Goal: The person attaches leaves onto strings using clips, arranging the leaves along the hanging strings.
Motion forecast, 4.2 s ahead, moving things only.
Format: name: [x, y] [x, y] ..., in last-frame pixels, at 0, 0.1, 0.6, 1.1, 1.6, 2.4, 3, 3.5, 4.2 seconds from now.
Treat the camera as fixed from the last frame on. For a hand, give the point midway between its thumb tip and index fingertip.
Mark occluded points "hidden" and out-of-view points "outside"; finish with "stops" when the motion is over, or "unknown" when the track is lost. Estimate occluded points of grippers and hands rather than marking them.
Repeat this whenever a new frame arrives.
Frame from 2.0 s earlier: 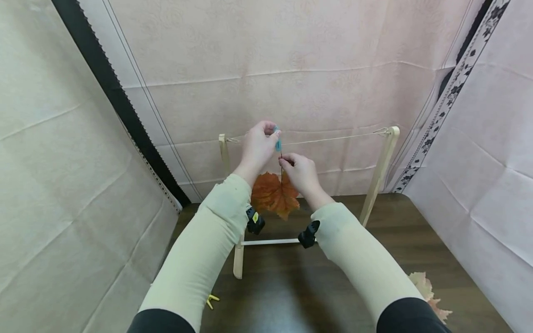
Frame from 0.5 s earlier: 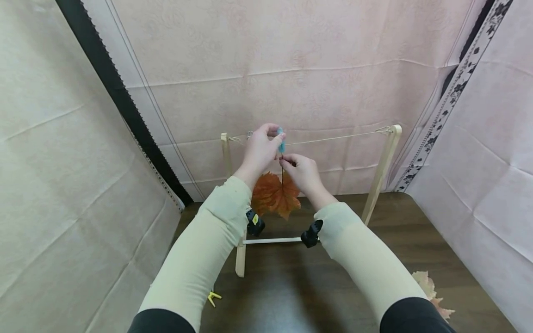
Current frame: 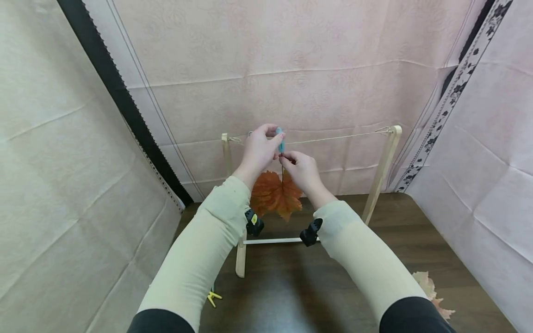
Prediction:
left hand: [280, 129] [280, 129] [281, 132] [279, 132] [269, 127] [233, 120] [222, 139] [223, 163] [223, 196]
right hand: [277, 156] [278, 156] [288, 161] [299, 164] [308, 170] [317, 178] [326, 182] [331, 189] [334, 203]

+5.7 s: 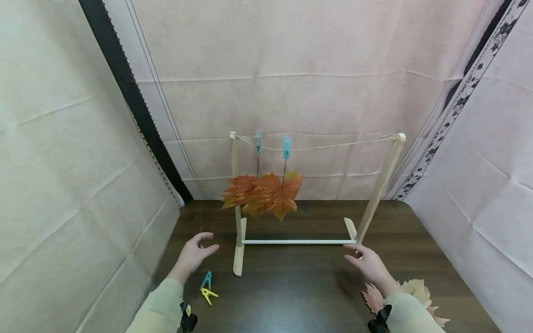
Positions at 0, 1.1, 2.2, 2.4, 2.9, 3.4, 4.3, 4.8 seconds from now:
orange maple leaf: [413, 295] [413, 295] [410, 296] [408, 295] [401, 292] [399, 294] [394, 291] [377, 280]
blue clothespin: [207, 280] [207, 280] [209, 277] [210, 277] [210, 278] [209, 278] [198, 256] [195, 236]
left hand: [214, 240] [207, 266] [209, 277] [209, 279] [207, 282] [204, 283] [194, 256] [187, 234]
right hand: [342, 251] [362, 283] [377, 290] [376, 290] [370, 289] [364, 310] [365, 294] [363, 264]

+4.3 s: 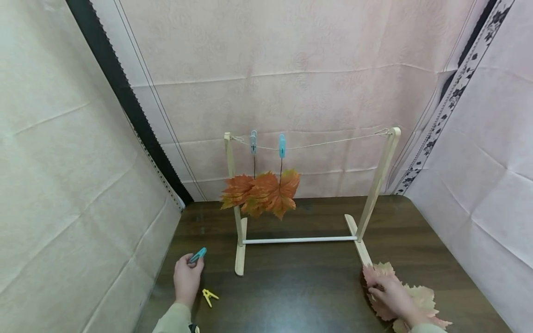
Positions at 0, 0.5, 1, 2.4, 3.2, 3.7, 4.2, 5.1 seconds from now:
orange maple leaf: [395, 286] [377, 275] [364, 268] [336, 235] [342, 222] [336, 213] [329, 212] [320, 208]
blue clothespin: [197, 256] [194, 237] [186, 223] [187, 177] [188, 157] [193, 144] [211, 129] [274, 126]
left hand: [195, 258] [187, 236] [182, 219] [181, 171] [182, 148] [189, 135] [207, 120] [272, 116]
right hand: [367, 290] [363, 260] [357, 242] [345, 209] [343, 201] [338, 194] [332, 189] [324, 181]

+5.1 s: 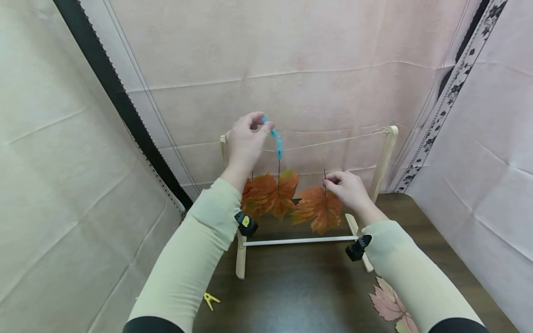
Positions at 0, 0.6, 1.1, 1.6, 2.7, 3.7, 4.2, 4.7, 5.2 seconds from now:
orange maple leaf: [319, 209] [312, 204] [307, 200] [304, 196] stops
blue clothespin: [271, 128] [297, 135] [306, 139] [305, 142] [306, 143] [306, 148] stops
left hand: [267, 118] [297, 127] [306, 131] [306, 133] [308, 133] [300, 127] [278, 121] [249, 120] [226, 134]
right hand: [322, 182] [312, 178] [306, 174] [304, 170] [303, 165] [317, 167] [327, 169] [338, 175] [345, 186]

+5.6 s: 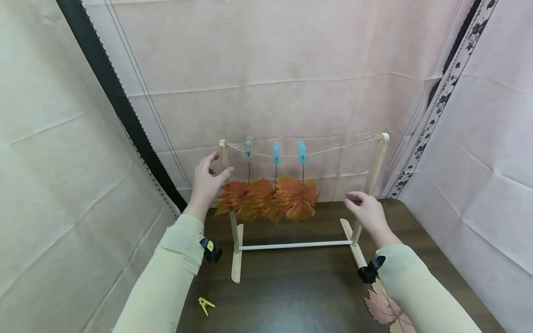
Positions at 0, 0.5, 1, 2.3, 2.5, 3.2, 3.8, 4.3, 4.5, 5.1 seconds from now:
orange maple leaf: [386, 308] [386, 308] [386, 308] [386, 308] [386, 308] [387, 303] [383, 297] [384, 290] stops
yellow clothespin: [206, 304] [206, 304] [206, 304] [206, 304] [206, 304] [206, 305] [209, 301] [214, 299] [215, 298] [210, 288]
left hand: [224, 159] [224, 186] [221, 215] [210, 277] [209, 286] [204, 309] [211, 304] [218, 300] [218, 299] [212, 286]
right hand: [344, 197] [345, 210] [346, 227] [367, 283] [371, 287] [375, 294] [372, 286] [372, 288] [372, 288] [358, 296]

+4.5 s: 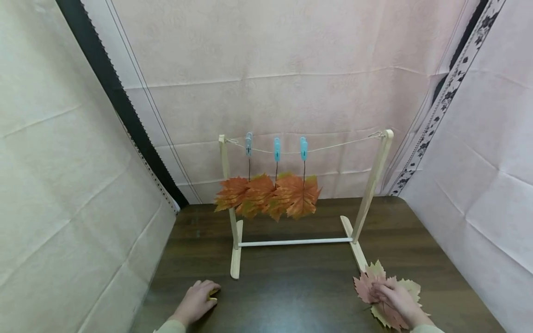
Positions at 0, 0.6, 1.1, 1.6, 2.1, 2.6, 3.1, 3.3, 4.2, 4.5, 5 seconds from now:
orange maple leaf: [387, 294] [387, 291] [389, 291] [389, 292] [393, 293] [381, 292] [376, 288] [371, 268] [366, 245] [362, 242] [358, 237]
yellow clothespin: [213, 296] [209, 286] [208, 280] [205, 277] [202, 266] [193, 253] [184, 228] [179, 208] [184, 174] [188, 166] [201, 149]
left hand: [217, 296] [211, 283] [208, 280] [203, 275] [199, 263] [189, 248] [179, 225] [175, 205] [177, 169] [181, 160] [194, 143]
right hand: [372, 287] [358, 294] [354, 307] [352, 308] [353, 289] [356, 264] [356, 247] [356, 235] [354, 214] [353, 211] [353, 206]

